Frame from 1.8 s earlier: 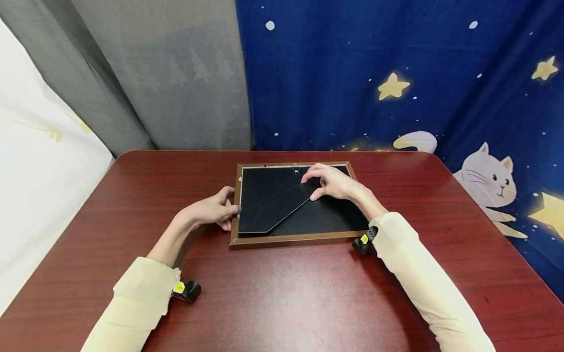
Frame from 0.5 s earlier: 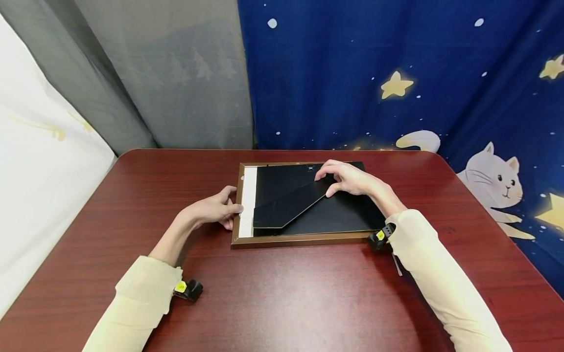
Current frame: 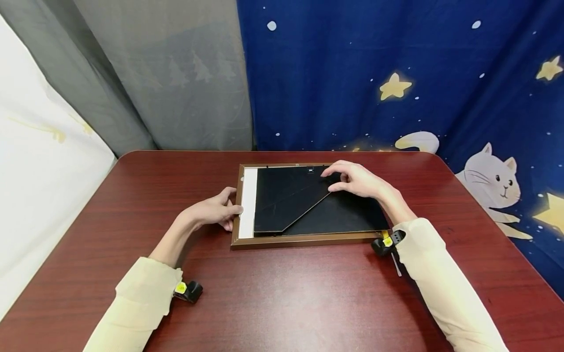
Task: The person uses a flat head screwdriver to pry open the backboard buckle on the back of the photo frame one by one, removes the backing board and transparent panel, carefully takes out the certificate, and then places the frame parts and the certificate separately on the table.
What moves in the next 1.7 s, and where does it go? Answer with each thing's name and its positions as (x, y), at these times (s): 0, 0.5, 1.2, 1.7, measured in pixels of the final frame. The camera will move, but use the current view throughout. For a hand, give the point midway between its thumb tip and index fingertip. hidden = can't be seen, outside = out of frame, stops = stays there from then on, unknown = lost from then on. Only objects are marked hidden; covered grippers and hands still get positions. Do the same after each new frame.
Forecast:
right hand: (321, 182) (350, 175) (364, 189) (367, 183)

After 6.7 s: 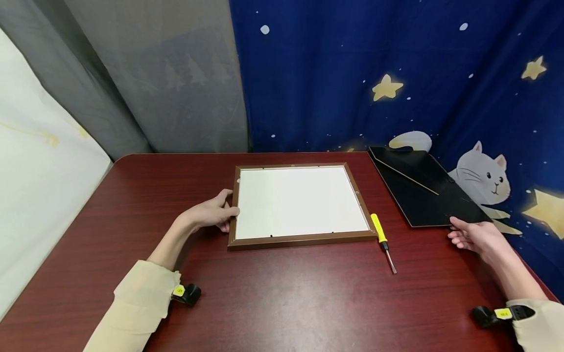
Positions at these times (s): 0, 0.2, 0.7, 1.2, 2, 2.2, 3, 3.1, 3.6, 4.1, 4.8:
brown wooden photo frame: hidden (298, 203) (299, 203) (299, 203) (298, 205) (298, 206) (294, 219) (295, 219) (293, 220) (293, 223) (297, 229)
paper certificate: (298, 201) (298, 201) (298, 201) (298, 201) (298, 203) (298, 205) (293, 218) (293, 218) (292, 220) (291, 220) (295, 225)

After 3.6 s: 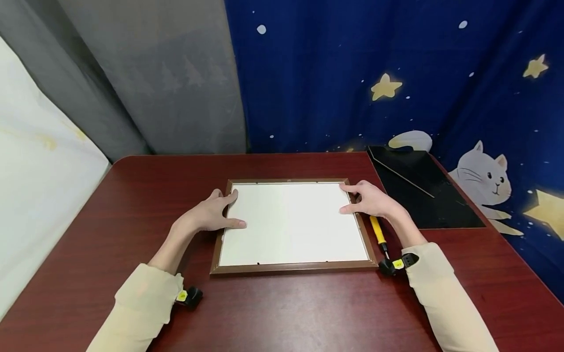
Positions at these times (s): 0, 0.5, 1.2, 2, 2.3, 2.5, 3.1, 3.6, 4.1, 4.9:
brown wooden photo frame: (292, 223) (292, 226) (295, 232) stops
paper certificate: (291, 222) (290, 222) (294, 227) (306, 219) (300, 220) (300, 219) (287, 231) (287, 232) (282, 194) (275, 160)
left hand: (236, 208) (236, 210) (235, 216) (241, 199) (265, 197) (282, 199) (308, 202) (308, 192) (269, 180) (210, 163)
right hand: (336, 198) (334, 201) (341, 189) (349, 174) (338, 171) (331, 169) (309, 181) (307, 181) (321, 171) (336, 179)

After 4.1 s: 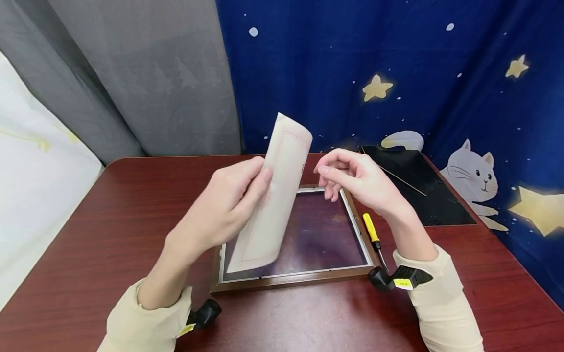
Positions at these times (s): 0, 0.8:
paper certificate: (275, 196) (268, 162)
left hand: (261, 182) (201, 165)
right hand: (313, 172) (329, 179)

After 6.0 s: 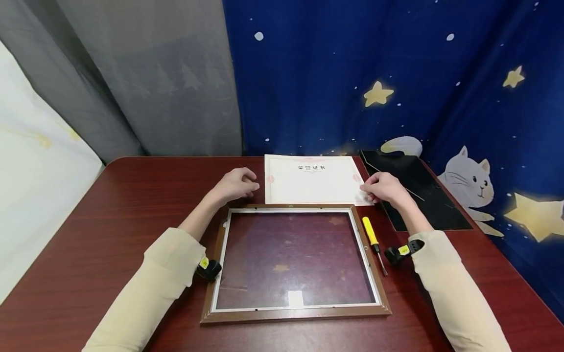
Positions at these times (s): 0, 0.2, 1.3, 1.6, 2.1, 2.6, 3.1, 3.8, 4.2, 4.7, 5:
left hand: (251, 183) (244, 185) (225, 220) (223, 217) (223, 210) (221, 207) (224, 207) (225, 211) (224, 221) stops
right hand: (360, 189) (354, 194) (345, 211) stops

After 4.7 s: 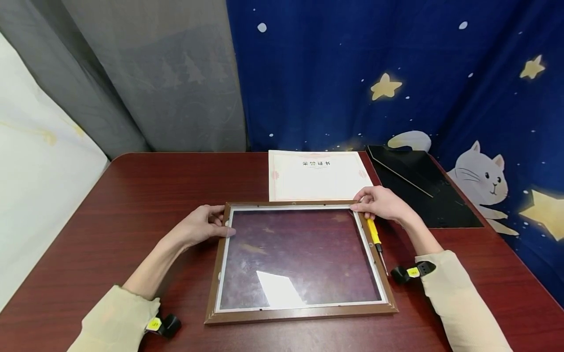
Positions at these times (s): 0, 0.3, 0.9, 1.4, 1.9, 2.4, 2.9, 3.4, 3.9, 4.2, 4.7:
transparent plastic panel: (297, 255) (297, 254) (296, 252) (288, 246) (274, 230) (253, 179) (217, 154) (197, 159) (194, 169) (194, 174) (199, 180)
left hand: (227, 219) (225, 216) (232, 217) (225, 219) (216, 206) (187, 168) (149, 141) (130, 144) (133, 151) (139, 157) (145, 164)

